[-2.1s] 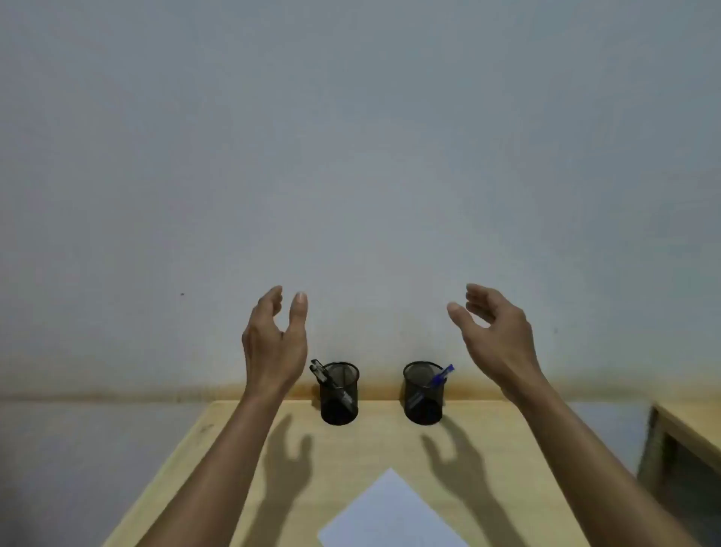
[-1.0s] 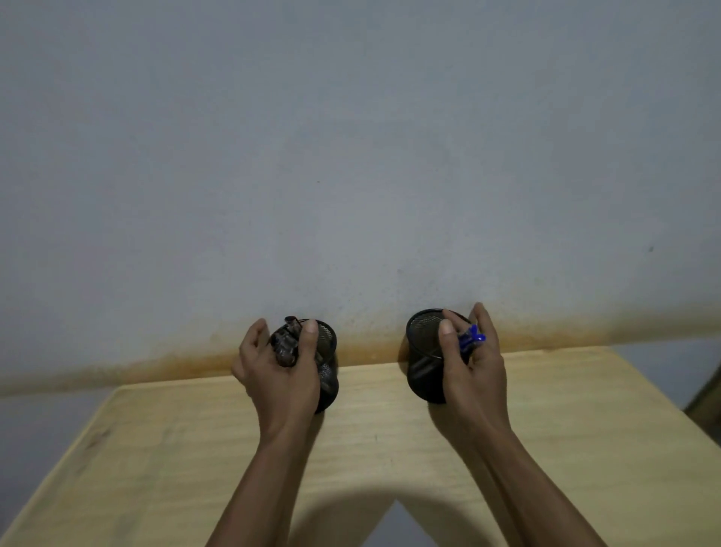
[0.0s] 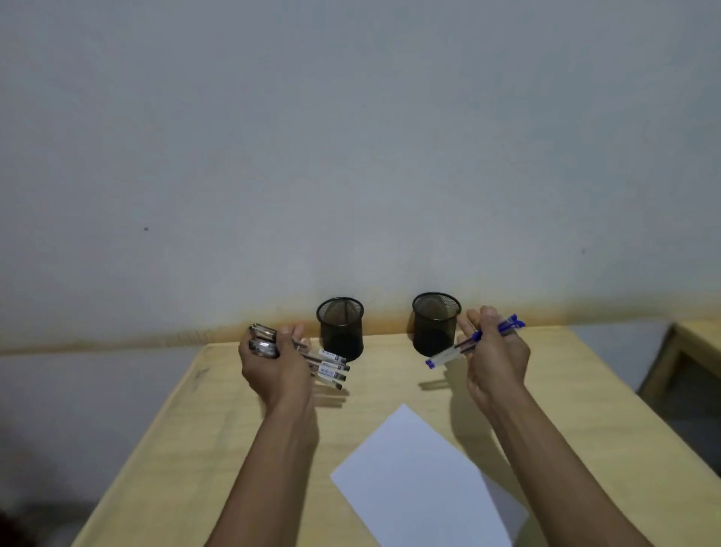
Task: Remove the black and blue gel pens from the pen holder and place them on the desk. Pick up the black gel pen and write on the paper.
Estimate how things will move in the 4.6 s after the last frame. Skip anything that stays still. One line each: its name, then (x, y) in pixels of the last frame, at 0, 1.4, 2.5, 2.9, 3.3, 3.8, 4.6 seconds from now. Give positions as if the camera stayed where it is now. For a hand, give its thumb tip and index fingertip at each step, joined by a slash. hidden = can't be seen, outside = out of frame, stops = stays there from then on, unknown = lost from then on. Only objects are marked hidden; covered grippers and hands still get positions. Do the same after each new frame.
black gel pen: (302, 347) (314, 395) (301, 395) (312, 376) (367, 388) (428, 401) (427, 413)
black gel pen: (302, 355) (312, 400) (300, 401) stops
black gel pen: (299, 363) (308, 409) (297, 409) stops
black gel pen: (297, 370) (313, 420) (300, 420) stops
pair of blue gel pens: (475, 341) (478, 388) (493, 397) stops
clear and black pen cap: hidden hidden (282, 393) (292, 374) (333, 381) (376, 413) (287, 431)
left hand: (284, 331)/(270, 328) (281, 370)/(271, 377) (257, 431)/(235, 414) (258, 430)/(234, 414) (290, 415)/(272, 377) (380, 424)/(388, 417) (280, 437)/(277, 438)
right hand: (483, 311)/(477, 311) (497, 367)/(517, 360) (317, 387)/(320, 389) (330, 370)/(332, 374) (382, 391)/(381, 387) (415, 396)/(413, 397) (415, 406)/(409, 414)

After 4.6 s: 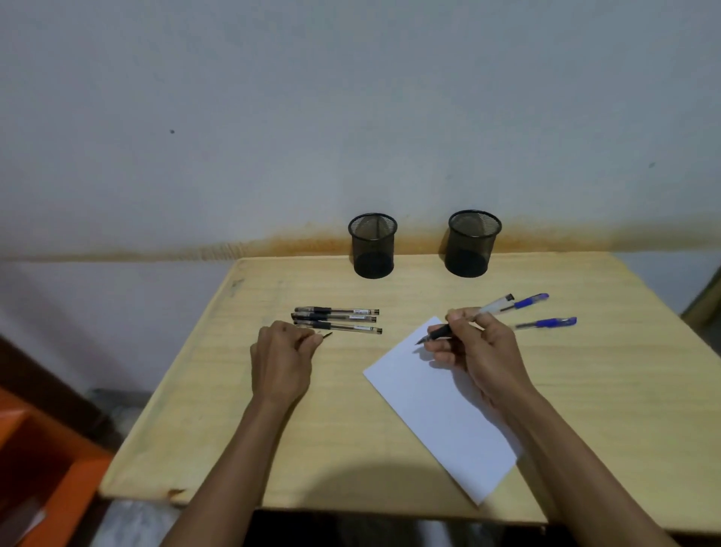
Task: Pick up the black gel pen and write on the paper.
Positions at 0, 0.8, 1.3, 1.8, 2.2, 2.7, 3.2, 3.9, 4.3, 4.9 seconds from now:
black gel pen: (464, 319) (437, 354) (410, 365) (406, 367) (408, 369) (409, 366) (411, 366) (413, 364) (425, 354) (463, 357)
left hand: (316, 337)/(314, 338) (398, 405)/(398, 347) (378, 407)/(379, 352) (379, 409)/(382, 353) (378, 411)/(382, 350) (377, 408)/(383, 350) (376, 407)/(384, 350) (379, 411)/(383, 349) (380, 410)/(383, 346) (303, 336)/(295, 337)
right hand: (451, 312)/(444, 320) (398, 378)/(404, 370) (370, 378)/(385, 378) (369, 384)/(382, 384) (370, 385)/(383, 385) (373, 385)/(385, 383) (374, 385)/(388, 381) (375, 380)/(391, 379) (383, 373)/(395, 371) (421, 362)/(424, 356)

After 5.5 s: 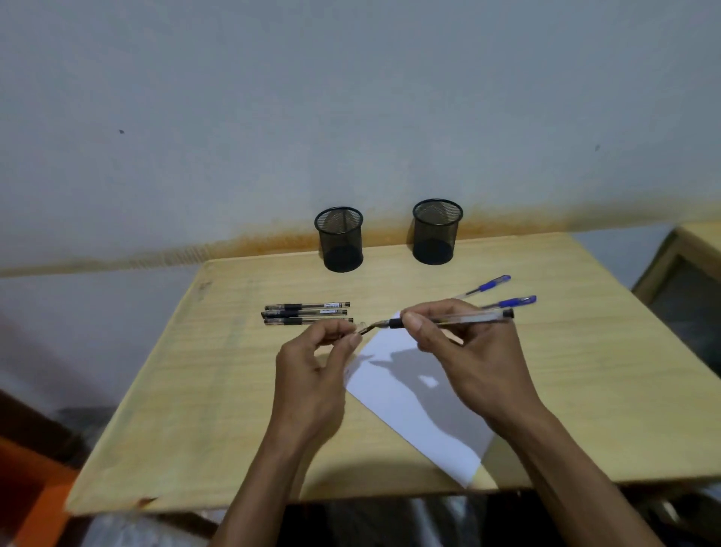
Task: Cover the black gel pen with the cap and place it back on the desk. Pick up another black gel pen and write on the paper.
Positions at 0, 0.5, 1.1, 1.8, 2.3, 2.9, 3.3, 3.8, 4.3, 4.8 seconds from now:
black gel pen: (445, 320) (440, 326) (431, 325) (401, 298) (383, 289) stops
black gel pen: (308, 306) (308, 306) (308, 306) (308, 306) (308, 306) (304, 306) (307, 304) (364, 315) (394, 316) (449, 279)
clear and black pen cap: (360, 330) (378, 341) (375, 332) (382, 274) (373, 272) stops
clear and black pen cap: (275, 307) (275, 307) (275, 307) (275, 307) (275, 307) (273, 307) (277, 304) (321, 325) (353, 340) (283, 340)
left hand: (353, 334)/(358, 331) (370, 348)/(376, 343) (368, 335)/(375, 330) (324, 338)/(302, 329) (315, 340)/(278, 329) (313, 340)/(274, 326) (313, 338)/(273, 323) (323, 333)/(316, 305) (365, 341)/(373, 342) (290, 344)/(283, 350)
right hand: (411, 321)/(407, 317) (411, 324)/(411, 327) (420, 325)/(419, 313) (410, 301)/(410, 310) (388, 287)/(393, 293) (321, 289)/(326, 288) (327, 294)/(333, 296) (389, 308)/(386, 310) (381, 314)/(378, 318) (432, 276)/(426, 286)

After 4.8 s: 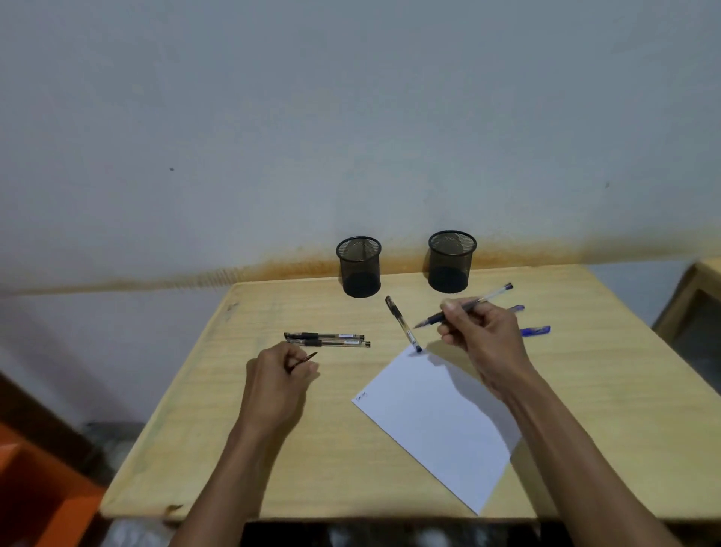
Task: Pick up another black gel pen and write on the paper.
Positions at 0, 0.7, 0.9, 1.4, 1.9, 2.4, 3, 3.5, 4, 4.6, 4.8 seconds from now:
black gel pen: (463, 307) (448, 332) (430, 353) (412, 364) (409, 368) (412, 368) (414, 368) (415, 366) (414, 364) (425, 353) (433, 356)
left hand: (311, 364)/(305, 370) (366, 383)/(349, 353) (389, 419)/(377, 362) (386, 420)/(377, 361) (384, 417)/(375, 360) (385, 417)/(375, 359) (385, 418)/(375, 359) (387, 419)/(375, 358) (386, 417)/(374, 358) (387, 419)/(373, 357) (363, 381)/(342, 358)
right hand: (447, 304)/(441, 314) (429, 330)/(425, 340) (399, 367)/(410, 364) (379, 385)/(386, 380) (377, 386)/(388, 382) (379, 386)/(391, 382) (380, 386)/(394, 383) (380, 385)/(395, 381) (382, 382)/(396, 380) (387, 368)/(396, 364) (392, 362)/(403, 362)

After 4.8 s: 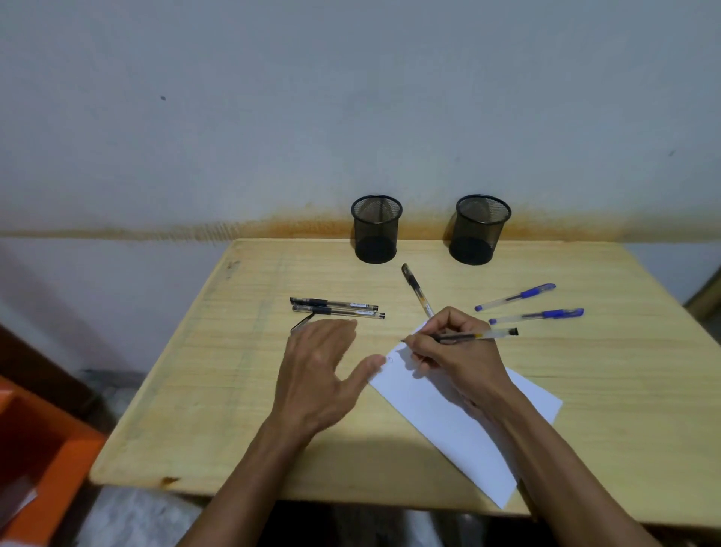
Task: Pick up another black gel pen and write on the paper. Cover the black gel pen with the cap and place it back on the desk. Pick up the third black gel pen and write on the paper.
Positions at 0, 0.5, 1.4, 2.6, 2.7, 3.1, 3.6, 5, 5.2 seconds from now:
black gel pen: (460, 336) (461, 360) (469, 324) (417, 337) (424, 312) (420, 295) stops
black gel pen: (335, 303) (335, 303) (335, 303) (335, 303) (335, 303) (335, 303) (335, 303) (392, 310) (419, 321)
clear and black pen cap: (302, 324) (309, 326) (412, 348) (386, 309) (403, 283) (406, 270) stops
clear and black pen cap: (300, 301) (300, 301) (300, 301) (300, 301) (300, 301) (300, 301) (300, 301) (343, 317) (375, 336)
left hand: (378, 358)/(356, 330) (307, 331)/(303, 329) (401, 347)/(420, 346) (388, 311)/(387, 317) (362, 322)/(348, 318) (338, 329)/(295, 316) (337, 328)/(292, 312) (346, 322)/(334, 283) (382, 335)/(395, 334)
right hand: (412, 339)/(424, 341) (420, 371)/(428, 368) (443, 330)/(445, 333) (429, 345)/(426, 345) (438, 326)/(435, 332) (437, 290)/(441, 297) (425, 282)/(427, 287) (417, 304)/(419, 302) (452, 305)/(457, 294)

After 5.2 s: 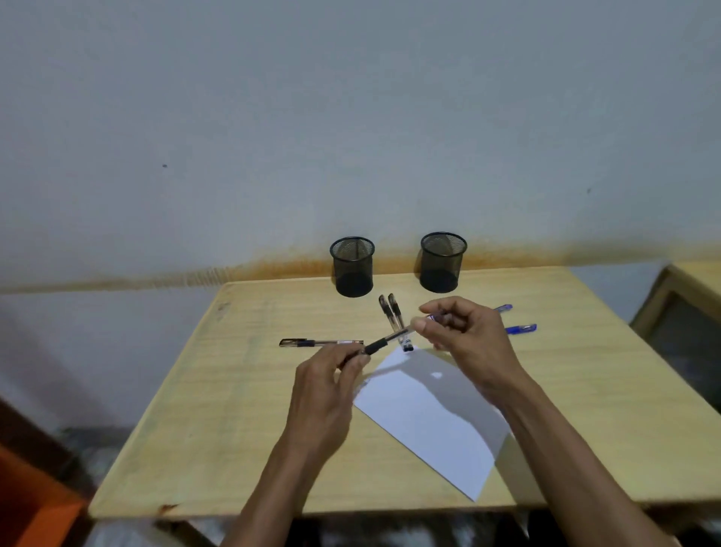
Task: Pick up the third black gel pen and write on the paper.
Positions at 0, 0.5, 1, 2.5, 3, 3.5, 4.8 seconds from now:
black gel pen: (389, 338) (428, 330) (442, 331) (416, 353) stops
clear and black pen cap: (353, 355) (378, 357) (325, 362) (310, 367) (310, 367) (310, 367) (316, 368)
left hand: (359, 354)/(370, 352) (386, 355)/(398, 360) (324, 363)/(320, 369) (380, 399)/(363, 366) (379, 398)/(363, 365) (380, 398)/(363, 364) (310, 371)/(311, 373)
right hand: (415, 323)/(419, 314) (399, 337)/(391, 346) (417, 337)/(412, 345) (383, 377)/(389, 371) (382, 373)/(393, 369) (384, 374)/(397, 370) (388, 359)/(395, 354)

